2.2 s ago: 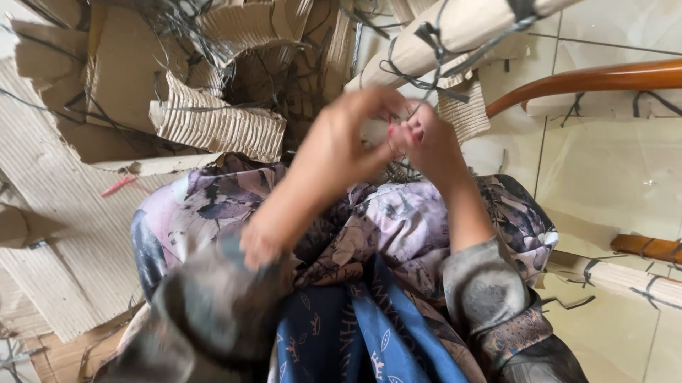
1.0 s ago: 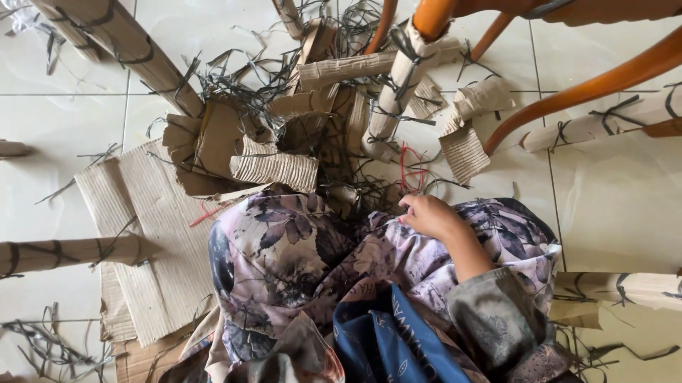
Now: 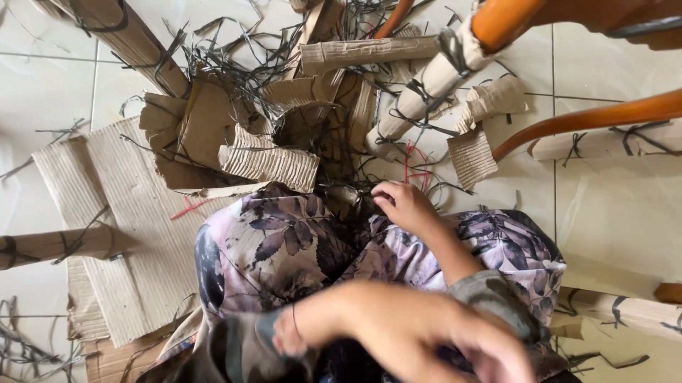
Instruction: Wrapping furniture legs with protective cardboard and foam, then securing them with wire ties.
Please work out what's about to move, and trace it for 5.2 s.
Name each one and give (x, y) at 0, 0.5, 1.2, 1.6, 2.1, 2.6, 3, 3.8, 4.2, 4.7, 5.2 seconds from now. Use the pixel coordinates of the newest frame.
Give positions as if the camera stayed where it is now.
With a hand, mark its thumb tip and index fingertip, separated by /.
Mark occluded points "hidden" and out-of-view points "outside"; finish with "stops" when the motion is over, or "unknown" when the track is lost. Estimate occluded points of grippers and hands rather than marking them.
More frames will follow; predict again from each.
bunch of dark grey ties: hidden hidden (363, 165) (375, 158) (307, 113) (305, 94) (358, 141) (385, 174) (379, 181) (386, 162) (387, 147)
right hand: (379, 201)/(375, 195) (363, 171)/(372, 165) (380, 172)/(381, 167) (385, 180)/(389, 170) (392, 205)/(390, 199) (346, 192)/(346, 177) (373, 162)/(362, 152) (430, 202)/(428, 211) (422, 205)/(419, 212) (396, 169)/(391, 168) (385, 166)/(376, 157)

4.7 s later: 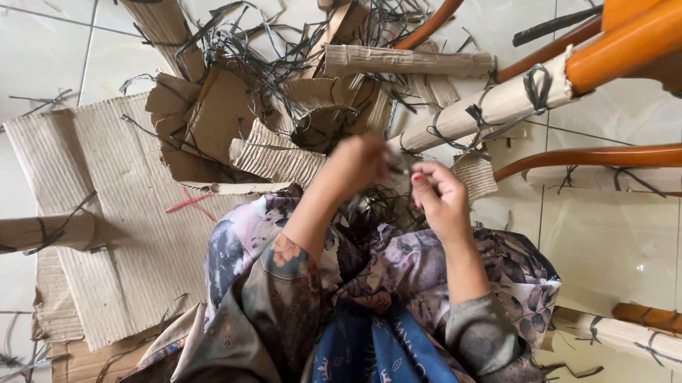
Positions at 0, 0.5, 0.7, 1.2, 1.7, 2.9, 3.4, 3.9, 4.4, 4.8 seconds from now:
bunch of dark grey ties: (401, 165) (395, 149) (361, 168) (407, 163) (417, 158) (416, 157) (429, 157) (410, 152) (377, 164) (391, 166)
left hand: (379, 157)/(391, 155) (344, 98)/(320, 71) (353, 104)/(346, 80) (376, 172)/(388, 156) (366, 125)/(378, 105) (349, 195)/(350, 195) (388, 160)/(404, 149) (399, 162)/(420, 130) (368, 106)/(374, 78) (375, 151)/(388, 130)
right hand: (411, 172)/(404, 171) (391, 167)/(383, 158) (344, 188)/(354, 173) (419, 166)/(408, 177) (419, 169)/(409, 172) (423, 164)/(413, 160) (448, 163)/(429, 161) (403, 169)/(394, 168) (378, 178)/(374, 183) (383, 185)/(387, 184)

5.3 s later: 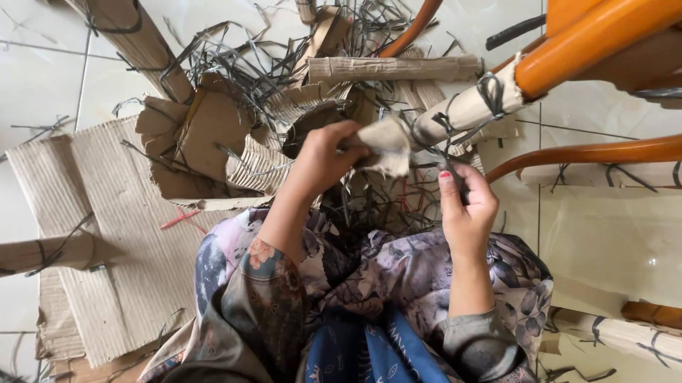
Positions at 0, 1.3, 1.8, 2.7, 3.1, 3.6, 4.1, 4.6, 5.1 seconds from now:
long rolled cardboard sleeve: (394, 69) (394, 69) (394, 69) (394, 69) (377, 75) (416, 151) (575, 220) (485, 214) (462, 239)
wooden drawer table with cardboard-covered top: (618, 43) (618, 43) (618, 43) (618, 43) (618, 43) (618, 43) (618, 43) outside outside
bunch of dark grey ties: (450, 168) (455, 198) (455, 175) (325, 150) (350, 161) (395, 181) (569, 225) (518, 221) (470, 217)
small curled cardboard scrap: (384, 145) (335, 137) (338, 107) (328, 185) stops
left hand: (368, 156)/(369, 135) (347, 173)/(338, 165) (365, 168)/(361, 145) (345, 195)/(339, 173) (344, 204)/(338, 185) (377, 206)/(373, 181) (353, 229)/(363, 217) (365, 146)/(346, 110) (344, 122)/(352, 106)
right hand: (442, 172)/(438, 171) (454, 205)/(452, 198) (449, 176)/(455, 170) (310, 109)/(333, 93) (328, 107)/(328, 91) (415, 193)/(427, 165) (633, 199)/(665, 180) (502, 156)/(491, 160) (488, 160)/(486, 158)

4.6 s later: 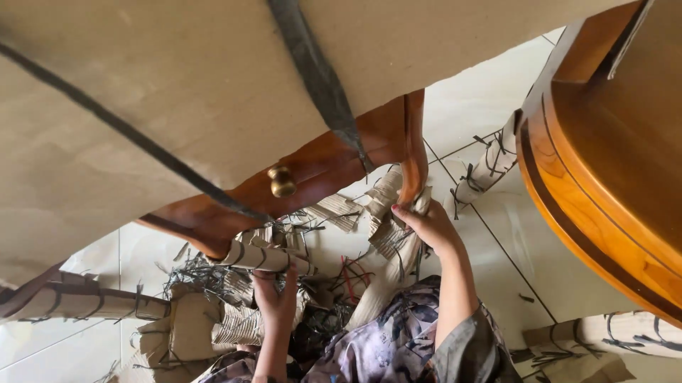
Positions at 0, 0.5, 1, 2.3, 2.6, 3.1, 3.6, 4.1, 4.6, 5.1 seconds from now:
long rolled cardboard sleeve: (392, 271) (373, 308) (360, 327) (461, 336) (405, 329) (369, 302) (374, 270) (377, 272) (375, 270) (372, 275)
wooden drawer table with cardboard-covered top: (293, 144) (266, 156) (237, 172) (227, 244) (227, 244) (231, 215) (261, 171) (292, 157) (283, 171) (252, 202)
bunch of dark grey ties: (409, 266) (378, 283) (350, 298) (427, 368) (393, 343) (374, 321) (374, 291) (377, 291) (381, 294) (379, 301)
left hand: (295, 271)/(270, 258) (273, 266)/(268, 256) (250, 258)/(243, 251) (378, 351)/(373, 344) (367, 355)/(363, 344) (323, 312)/(304, 294) (271, 253)/(239, 243) (267, 244)/(261, 235) (274, 250)/(259, 237) (347, 292)/(310, 263)
right hand: (396, 209)/(399, 213) (385, 221)/(384, 219) (351, 249)/(356, 261) (449, 328)/(456, 306) (402, 314)/(401, 300) (354, 293)/(373, 263) (368, 262)/(389, 245) (375, 254)/(397, 242) (372, 246)/(397, 239) (359, 277)/(384, 237)

